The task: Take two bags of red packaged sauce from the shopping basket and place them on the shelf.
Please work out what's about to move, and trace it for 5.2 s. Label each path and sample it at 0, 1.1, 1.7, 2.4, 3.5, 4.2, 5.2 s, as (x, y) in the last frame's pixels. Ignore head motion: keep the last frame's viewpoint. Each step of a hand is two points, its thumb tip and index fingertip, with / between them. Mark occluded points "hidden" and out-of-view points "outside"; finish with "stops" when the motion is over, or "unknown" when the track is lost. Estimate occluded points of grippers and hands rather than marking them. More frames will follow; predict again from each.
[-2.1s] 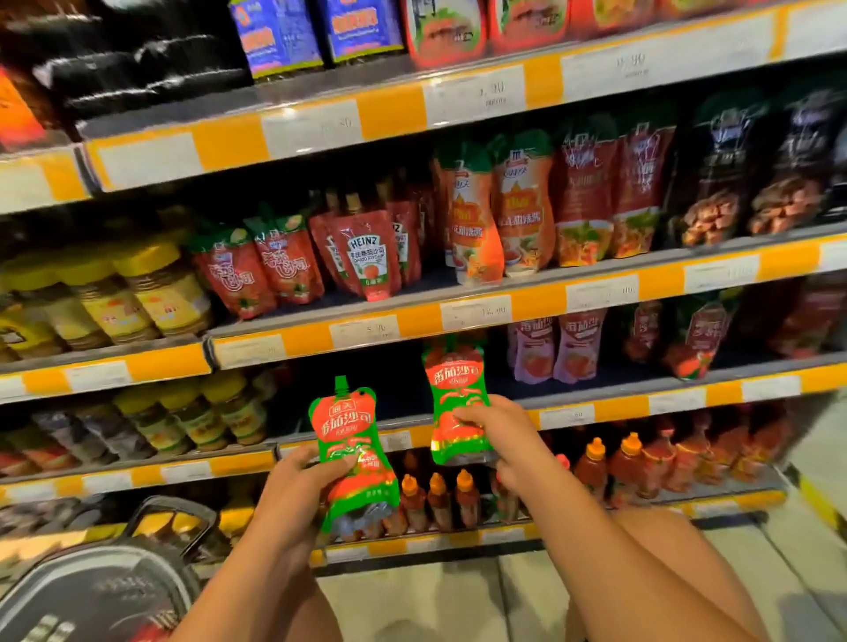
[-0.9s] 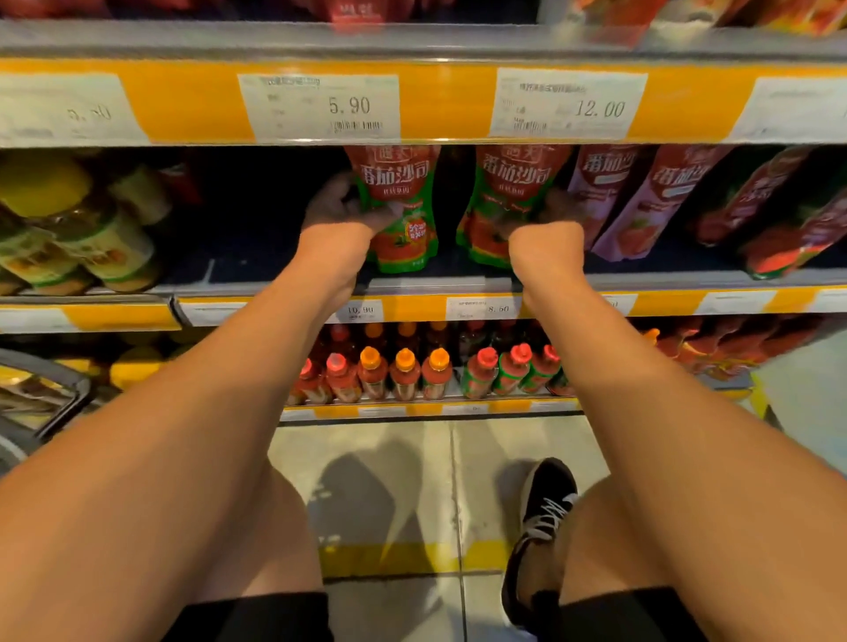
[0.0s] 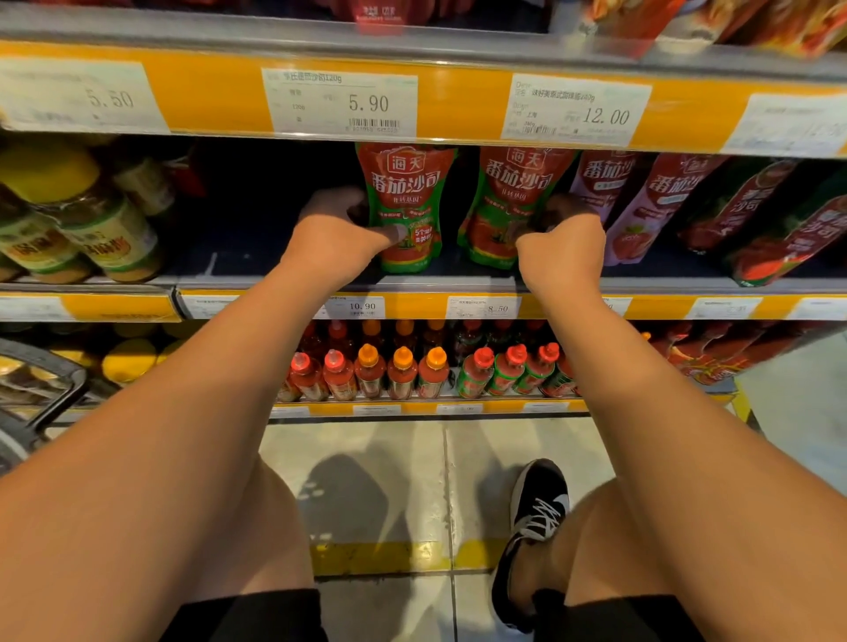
red and green ketchup pouch: (404, 205) (442, 180) (447, 175) (452, 174) (442, 183) stops
red and green ketchup pouch: (510, 205) (497, 178) (499, 171) (504, 171) (496, 180) stops
left hand: (408, 225)/(391, 206) (437, 186)/(426, 169) (443, 173)/(435, 156) (433, 182)/(420, 154) outside outside outside
right hand: (525, 235)/(533, 238) (500, 195)/(524, 160) (507, 190)/(525, 159) (494, 190)/(512, 172) (115, 374)/(111, 308) outside outside

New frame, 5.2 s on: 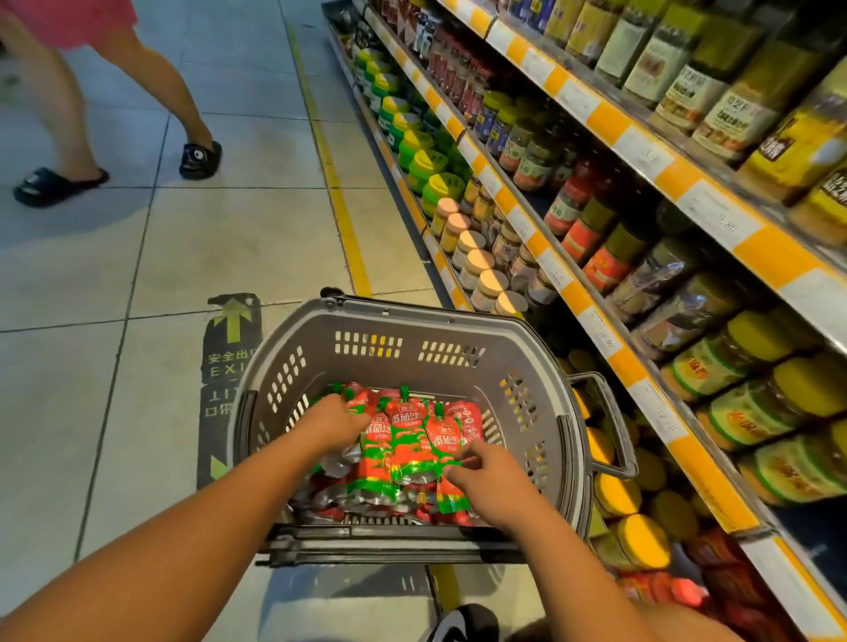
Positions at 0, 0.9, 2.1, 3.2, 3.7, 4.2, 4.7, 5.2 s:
red and green ketchup pouch: (375, 459) (375, 471) (361, 439) (706, 489) outside outside outside outside
red and green ketchup pouch: (347, 404) (475, 439) (519, 447) outside outside outside outside outside
left hand: (369, 416)/(343, 412) (393, 437)/(385, 430) (374, 436)/(361, 430) (698, 499)/(696, 462) outside outside outside outside
right hand: (444, 466)/(452, 460) (464, 457)/(468, 440) (504, 468)/(512, 441) outside outside outside outside outside

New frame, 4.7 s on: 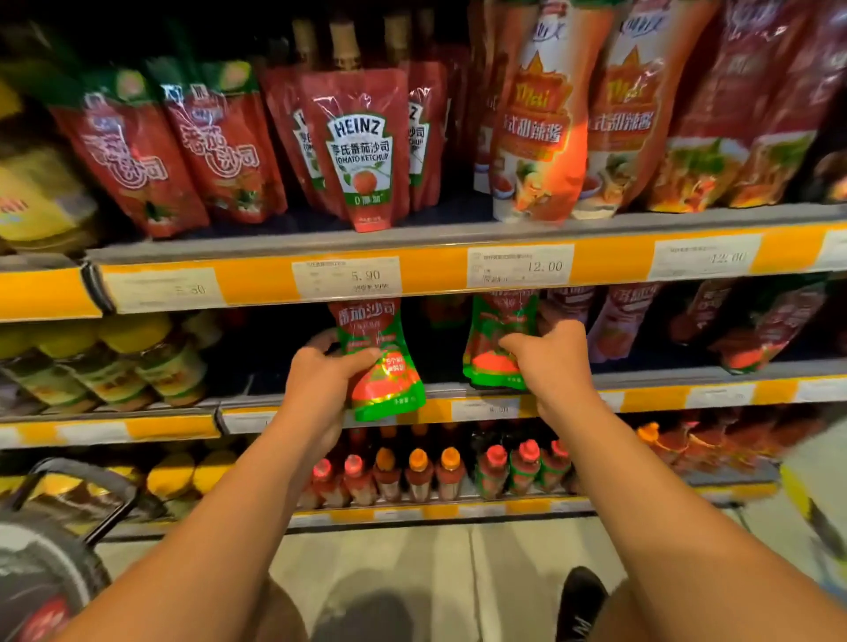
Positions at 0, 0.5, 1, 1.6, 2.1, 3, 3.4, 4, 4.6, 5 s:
red and green ketchup pouch: (377, 357) (412, 333) (416, 328) (432, 325) (448, 316) stops
red and green ketchup pouch: (500, 339) (494, 327) (498, 325) (497, 317) (499, 310) (498, 308) stops
left hand: (381, 360)/(366, 335) (416, 337)/(400, 311) (413, 348)/(396, 324) (423, 345)/(410, 319) (441, 327)/(427, 305) (443, 322)/(424, 295) (401, 338)/(401, 319) (204, 424)/(212, 382) outside outside
right hand: (497, 341)/(520, 347) (508, 339)/(505, 327) (514, 345)/(520, 333) (501, 337)/(510, 310) (504, 331)/(502, 326) (494, 332)/(494, 332) (472, 355)/(478, 346) (294, 416)/(295, 372) outside outside

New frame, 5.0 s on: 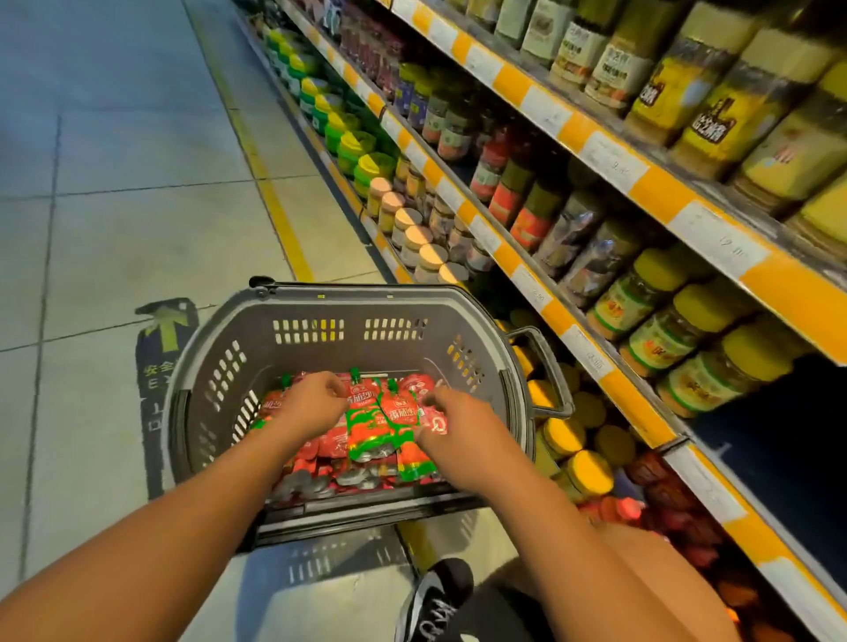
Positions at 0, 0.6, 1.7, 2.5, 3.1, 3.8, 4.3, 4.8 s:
red and green ketchup pouch: (408, 430) (408, 430) (411, 435) (424, 421) (412, 389) (521, 371) (833, 569) outside
red and green ketchup pouch: (369, 424) (365, 415) (469, 405) (476, 405) (487, 403) (657, 450) outside outside
left hand: (344, 404)/(344, 398) (374, 439)/(343, 422) (415, 429)/(400, 429) (422, 427)/(425, 420) (412, 385)/(422, 380) (521, 394)/(517, 351) (832, 608)/(802, 517) outside
right hand: (420, 427)/(424, 389) (430, 447)/(440, 428) (452, 418)/(465, 409) (459, 418)/(472, 406) (472, 422)/(485, 403) (614, 465)/(651, 433) outside outside

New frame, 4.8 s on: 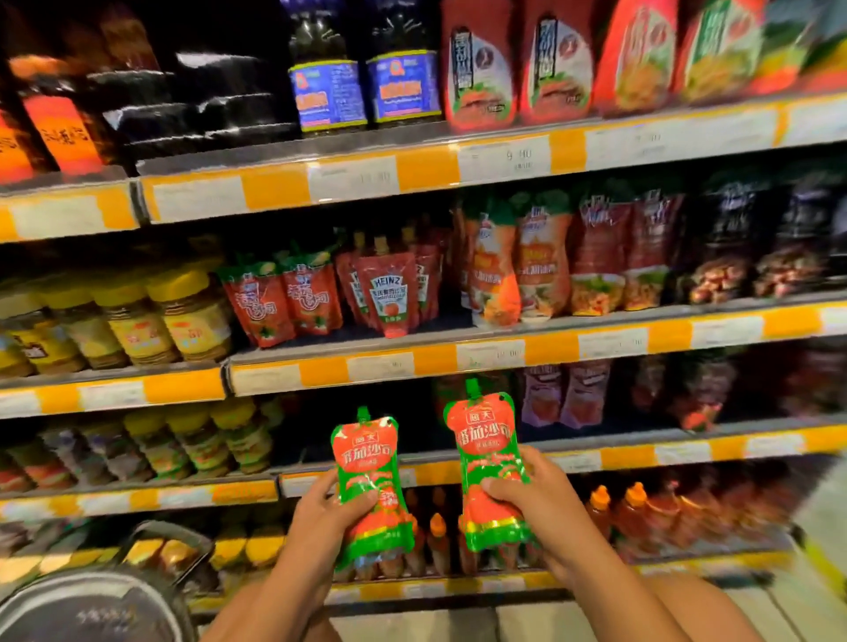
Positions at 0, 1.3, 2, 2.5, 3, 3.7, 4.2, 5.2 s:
red and green ketchup pouch: (371, 487) (448, 421) (460, 419) (462, 417) (463, 415) stops
red and green ketchup pouch: (491, 470) (498, 402) (502, 405) (500, 402) (501, 402) (494, 399) (492, 395) hidden
left hand: (389, 498)/(367, 475) (446, 416)/(438, 392) (453, 424)/(443, 407) (453, 416)/(446, 403) (454, 418)/(447, 402) (451, 411)/(442, 397) (427, 416)/(418, 400) outside
right hand: (485, 490)/(487, 461) (501, 401)/(505, 386) (515, 421)/(516, 420) (511, 404)/(515, 389) (512, 423)/(516, 414) (509, 427)/(513, 410) (493, 420)/(502, 414) outside

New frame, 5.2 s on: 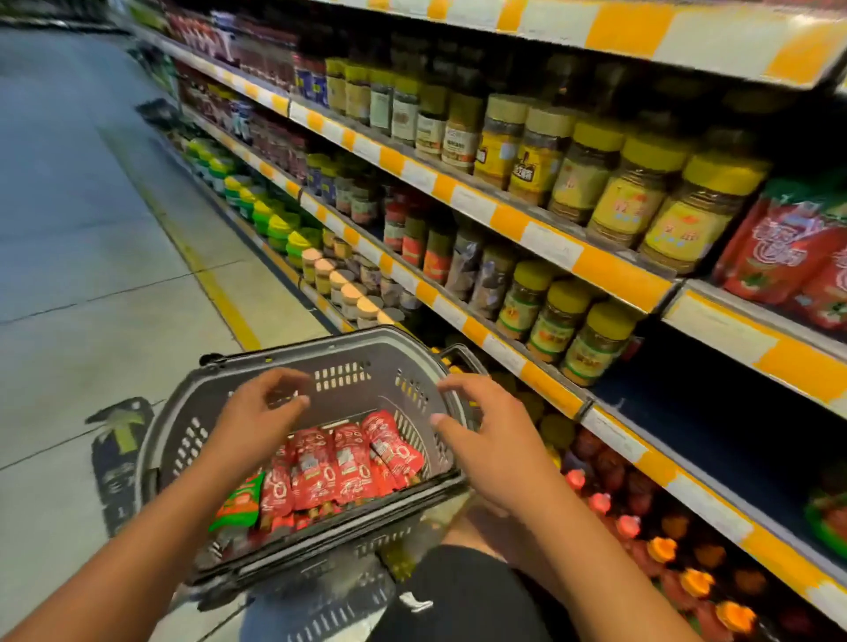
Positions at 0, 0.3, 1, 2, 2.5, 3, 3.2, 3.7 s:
red and green ketchup pouch: (238, 503) (238, 503) (248, 474) (377, 442) (386, 429) (396, 414) (409, 411) (478, 403)
red Heinz ketchup pouch: (277, 483) (277, 483) (277, 483) (269, 468) (271, 464) (274, 462) (280, 449) (325, 387)
left hand: (307, 402)/(312, 385) (235, 435)/(233, 423) (247, 501)/(231, 476) (299, 512)/(273, 481) (282, 501)/(278, 480) (254, 449)/(250, 457) (257, 429)/(255, 437) (307, 329)/(306, 340)
right hand: (433, 411)/(434, 382) (324, 452)/(328, 422) (340, 474)/(343, 459) (389, 447)/(393, 435) (404, 427)/(399, 433) (396, 415)/(401, 414) (408, 410)/(413, 407) (472, 418)/(472, 402)

